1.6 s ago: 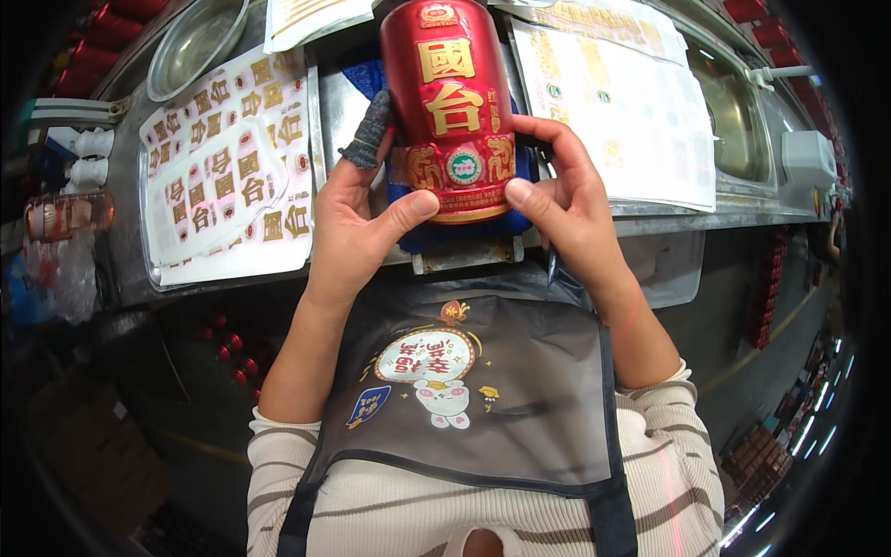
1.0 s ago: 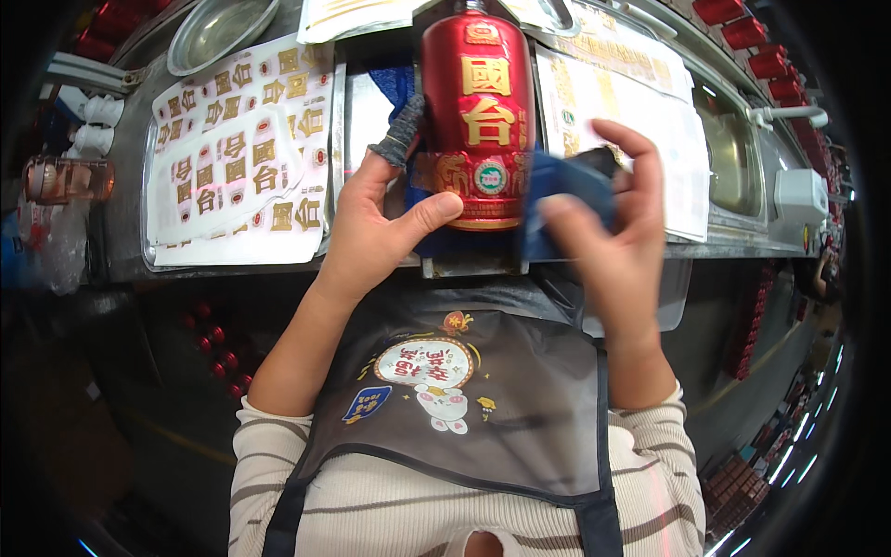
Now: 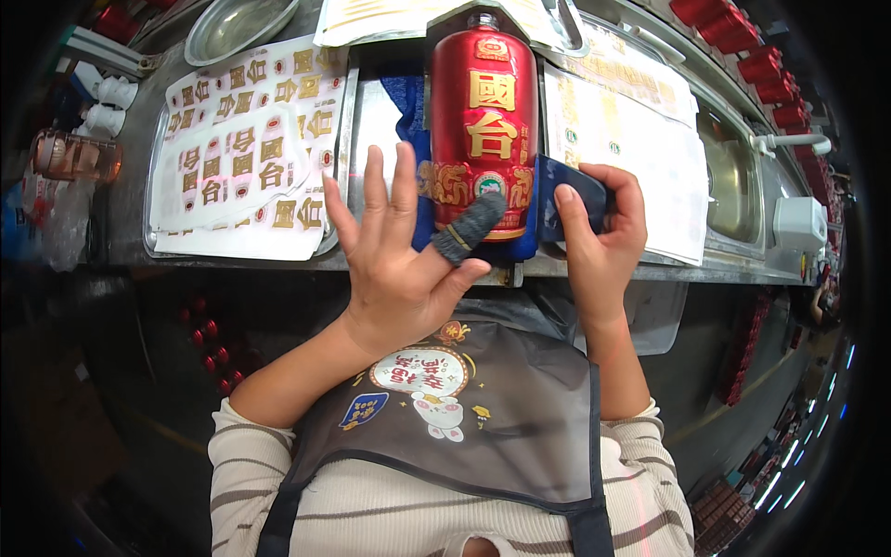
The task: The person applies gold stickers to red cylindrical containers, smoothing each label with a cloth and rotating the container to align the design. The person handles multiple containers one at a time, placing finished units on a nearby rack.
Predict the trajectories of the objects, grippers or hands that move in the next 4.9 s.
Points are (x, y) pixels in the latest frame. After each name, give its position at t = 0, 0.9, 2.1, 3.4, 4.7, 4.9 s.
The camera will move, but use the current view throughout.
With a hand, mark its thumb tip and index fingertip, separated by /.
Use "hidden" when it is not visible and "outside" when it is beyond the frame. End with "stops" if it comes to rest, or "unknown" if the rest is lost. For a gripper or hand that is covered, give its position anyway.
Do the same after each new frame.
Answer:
blue squeegee card: (568, 199) (577, 202) (524, 228) (563, 172) (513, 235) (580, 196)
left hand: (483, 261)/(475, 220) (493, 240)/(461, 153) (476, 174)/(464, 165) (493, 252)/(497, 137) (494, 243)/(452, 135) (485, 275)/(443, 149)
right hand: (560, 190)/(580, 169) (583, 179)/(586, 162) (510, 221)/(518, 202) (558, 176)/(563, 147) (521, 245)/(534, 230) (578, 181)/(587, 164)

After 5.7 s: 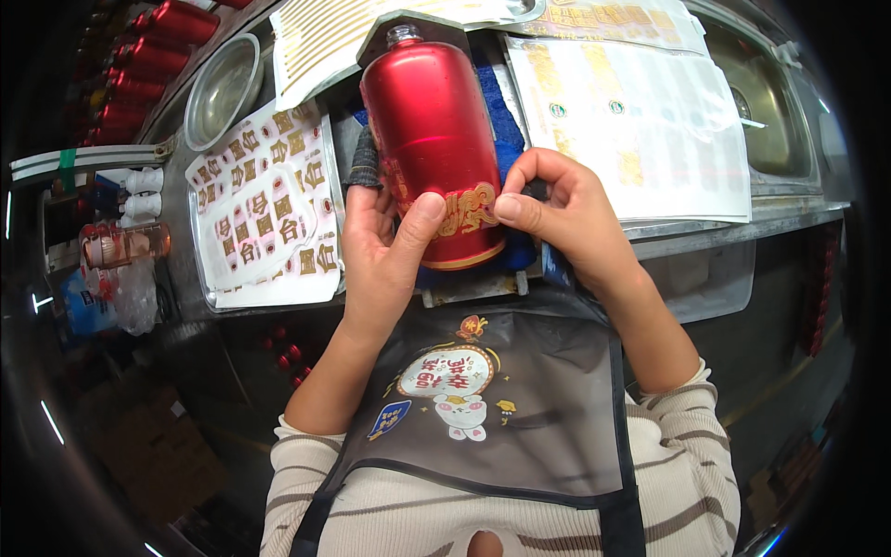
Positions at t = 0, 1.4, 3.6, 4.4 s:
red bottle with gold labels: (433, 150) (434, 150) (450, 138) (449, 144)
blue squeegee card: (553, 262) (545, 268) (507, 225) (511, 212)
left hand: (436, 192)/(407, 155) (486, 214)/(419, 173) (476, 236)/(464, 182) (433, 225)/(413, 176)
right hand: (491, 202)/(507, 200) (484, 195)/(514, 203) (519, 238)/(512, 227) (495, 209)/(506, 183)

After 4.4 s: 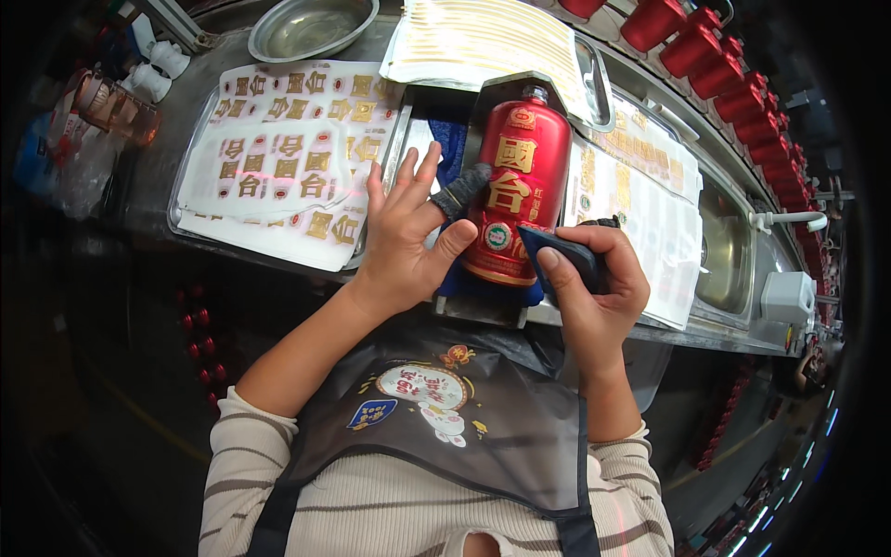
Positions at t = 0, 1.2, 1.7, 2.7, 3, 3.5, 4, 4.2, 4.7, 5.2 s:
red bottle with gold labels: (518, 188) (524, 185) (531, 193) (234, 399) (240, 393) hidden hidden hidden hidden hidden
blue squeegee card: (557, 258) (500, 312) hidden hidden hidden hidden (658, 236) (659, 304) (654, 262) (650, 151)
left hand: (484, 243)/(463, 197) (487, 287)/(525, 166) (546, 96)/(526, 85) (228, 396)/(230, 403) (240, 395)/(242, 397) (150, 278)/(149, 274) outside outside outside outside
right hand: (545, 251)/(563, 236) (518, 298)/(532, 272) (510, 262)/(568, 190) (381, 142)/(362, 68) (424, 104)/(401, 35) (496, 175)/(504, 103) (660, 184)/(679, 150) (672, 256)/(689, 234) (658, 210)/(671, 183) (648, 95)/(662, 67)

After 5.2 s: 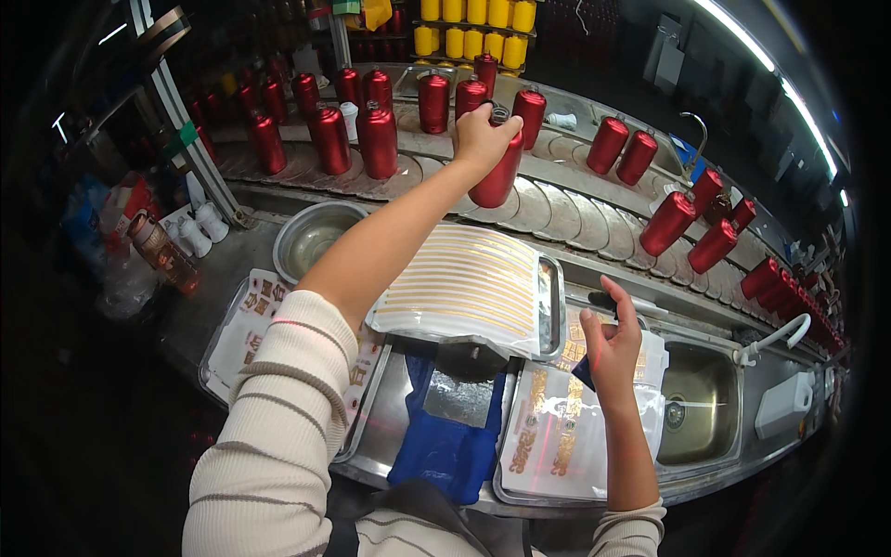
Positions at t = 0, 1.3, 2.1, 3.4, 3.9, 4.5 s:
blue squeegee card: (585, 370) (575, 442) (572, 450) hidden hidden hidden
plain red bottle: (497, 164) (577, 190) (577, 190) hidden hidden hidden
plain red bottle: (330, 141) (430, 155) (504, 167) hidden hidden hidden
plain red bottle: (267, 143) (267, 143) (405, 156) (465, 436) (460, 428) (458, 428)
left hand: (518, 118)/(498, 124) (444, 107)/(422, 108) (426, 113)/(401, 119) (484, 371)/(472, 364) (490, 409)/(452, 372) (382, 300)/(356, 290)
right hand: (585, 319)/(602, 283) (578, 398)/(591, 372) (576, 404)/(586, 380) (435, 497)/(503, 426) (440, 493)/(503, 423) (509, 461)/(537, 411)

